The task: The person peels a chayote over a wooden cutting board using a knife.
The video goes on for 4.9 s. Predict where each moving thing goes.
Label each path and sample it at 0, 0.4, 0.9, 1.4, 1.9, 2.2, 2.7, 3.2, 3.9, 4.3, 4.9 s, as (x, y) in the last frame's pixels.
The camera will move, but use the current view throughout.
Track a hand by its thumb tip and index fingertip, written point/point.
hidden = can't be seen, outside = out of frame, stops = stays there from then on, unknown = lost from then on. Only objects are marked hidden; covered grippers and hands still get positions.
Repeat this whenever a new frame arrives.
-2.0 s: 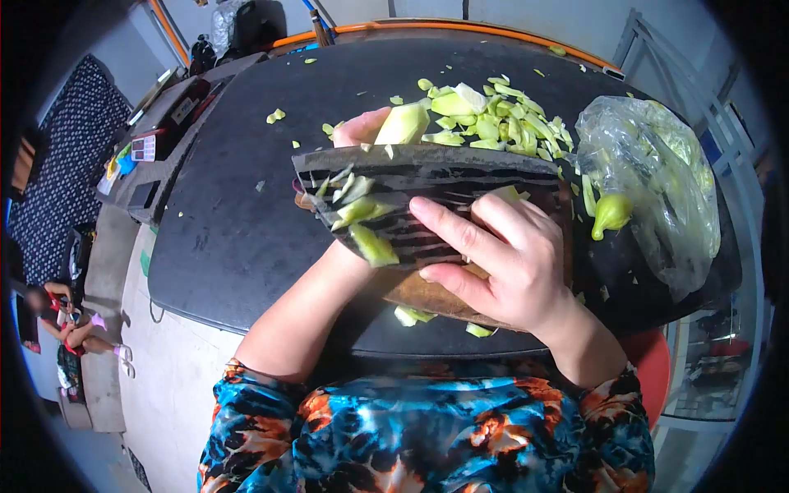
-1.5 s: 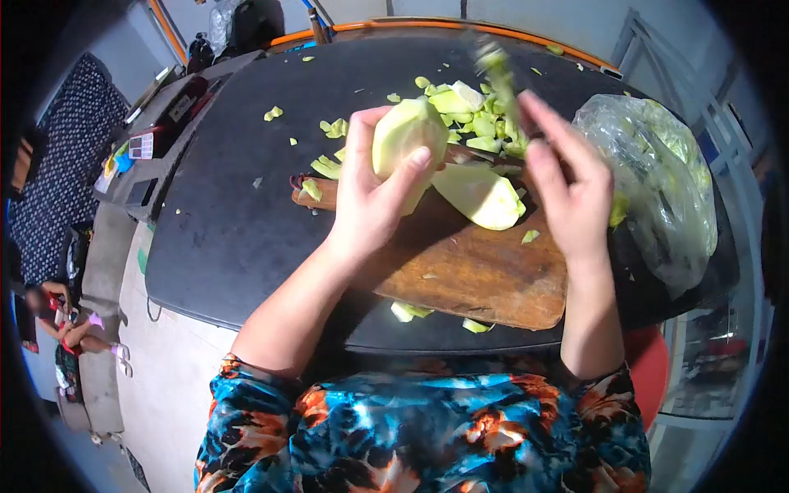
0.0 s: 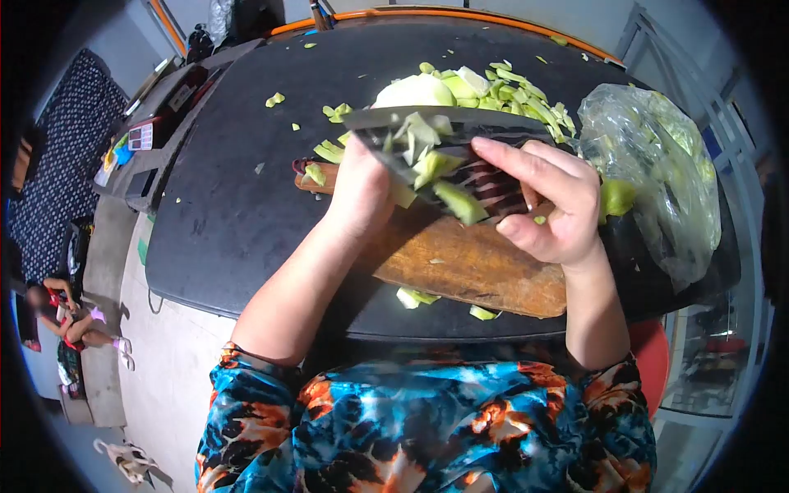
peeled chayote half: (413, 99) (435, 143) (409, 142) (412, 149) (428, 166) (428, 169) (426, 176) (422, 170) (419, 169) (421, 167) (413, 111)
striped cleaver with wooden handle: (459, 160) (564, 79) (538, 143) (500, 180) (504, 183) (500, 187) (487, 194) (476, 193) (469, 189) (466, 189) (587, 124)
left hand: (405, 128)/(417, 103) (439, 133)/(431, 107) (406, 108)/(412, 102) (413, 115)/(417, 100) (434, 129)/(437, 114) (429, 129)/(436, 117) (424, 135)/(433, 126) (417, 136)/(426, 128) (412, 134)/(426, 121) (419, 135)/(426, 121) (359, 67)/(379, 54)
right hand: (489, 221)/(484, 143) (571, 98)/(567, 87) (589, 104)/(557, 63) (544, 170)/(525, 102) (551, 158)/(526, 102) (544, 158)/(519, 104) (528, 169)/(510, 117) (514, 162)/(497, 115) (511, 160)/(494, 113) (504, 160)/(488, 109) (666, 104)/(641, 73)

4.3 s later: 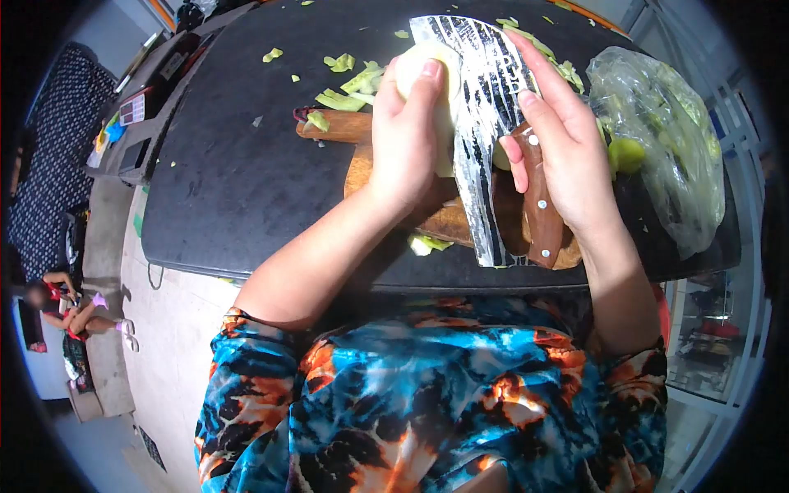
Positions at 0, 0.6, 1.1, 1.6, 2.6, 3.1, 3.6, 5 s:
peeled chayote half: (435, 102) (431, 42) (539, 83) (565, 83) (581, 99) (588, 100) (581, 102) (568, 104)
striped cleaver with wooden handle: (486, 123) (604, 73) (566, 15) outside (509, 81) (514, 82) (510, 87) (522, 110)
left hand: (434, 68)/(440, 58) outside (482, 50)/(491, 31) outside (486, 69)/(488, 70) (489, 69)/(489, 68) (484, 67)/(485, 70) (505, 85)/(509, 92)
right hand: (525, 95)/(507, 46) (680, 63)/(655, 33) (522, 77)/(508, 48) (542, 92)/(558, 42) (634, 69)/(584, 38) (598, 63)/(580, 42) (575, 63)/(566, 51) (590, 68)/(557, 48)

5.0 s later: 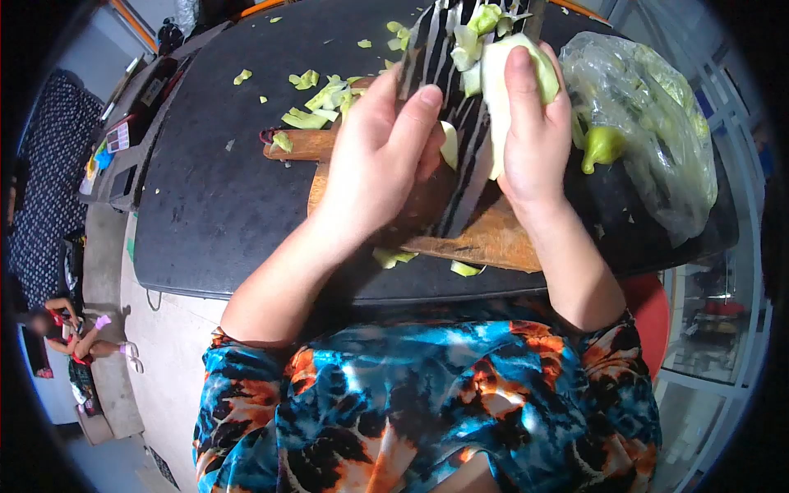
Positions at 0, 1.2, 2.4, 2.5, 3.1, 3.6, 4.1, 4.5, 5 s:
peeled chayote half: (513, 99) (505, 93) (306, 75) (330, 85) (369, 87) (402, 63) (519, 55) (537, 56) (543, 59)
striped cleaver with wooden handle: (459, 113) (414, 127) (416, 135) (400, 102) (505, 63) (398, 70) (380, 67) (430, 100) (417, 100)
left hand: (435, 90)/(444, 96) (403, 88)/(371, 51) (275, 40)/(315, 49) (324, 51)/(343, 55) (332, 47)/(368, 40) (361, 61)/(393, 53) (338, 46)/(354, 46) (394, 75)/(400, 86) (383, 77)/(377, 93)
right hand: (530, 54)/(497, 39) (559, 45)/(480, 32) (371, 124)/(376, 82) (391, 108)/(390, 69) (526, 37)/outside (381, 56)/(372, 36) (570, 21)/(500, 13) (596, 34)/(534, 11) (588, 22)/(525, 17)

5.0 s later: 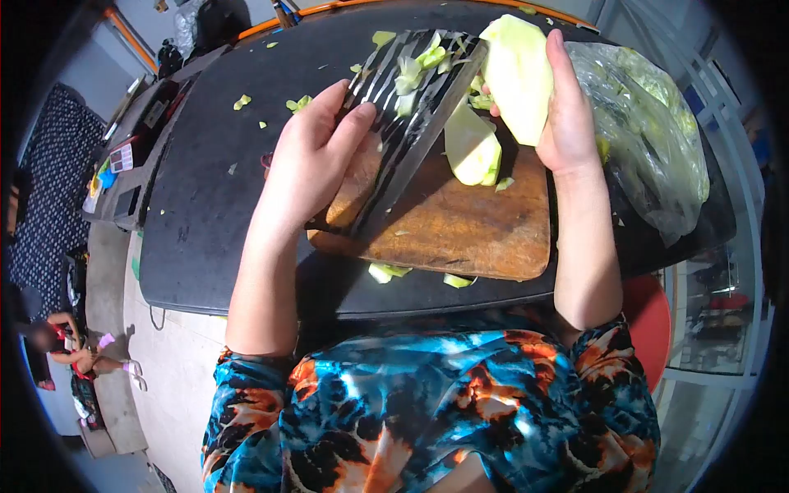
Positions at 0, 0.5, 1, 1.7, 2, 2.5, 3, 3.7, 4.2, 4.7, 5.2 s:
peeled chayote half: (517, 78) (517, 83) (523, 82) (536, 84) (553, 76) (521, 71) (517, 77) (504, 88) (512, 79) (493, 93) (521, 100)
striped cleaver with wooden handle: (401, 126) (401, 129) (423, 133) (435, 135) (453, 139) (441, 174) (394, 125) (396, 114) (430, 129) (357, 113) (387, 92)
left hand: (369, 107)/(365, 121) (369, 114)/(366, 127) (393, 117)/(395, 129) (405, 120)/(413, 122) (424, 128)/(433, 125) (412, 128)/(425, 138) (361, 102)/(363, 122) (362, 101)/(357, 117) (392, 108)/(406, 107) (342, 90)/(344, 89) (382, 117)/(393, 87)
right hand: (556, 37)/(498, 38) (554, 40)/(493, 46) (576, 63)/(518, 32) (600, 76)/(542, 29) (625, 89)/(551, 26) (568, 50)/(516, 33) (567, 48)/(503, 36) (562, 56)/(484, 47) (560, 76)/(499, 36) (494, 60)/(468, 56) (522, 66)/(498, 72)

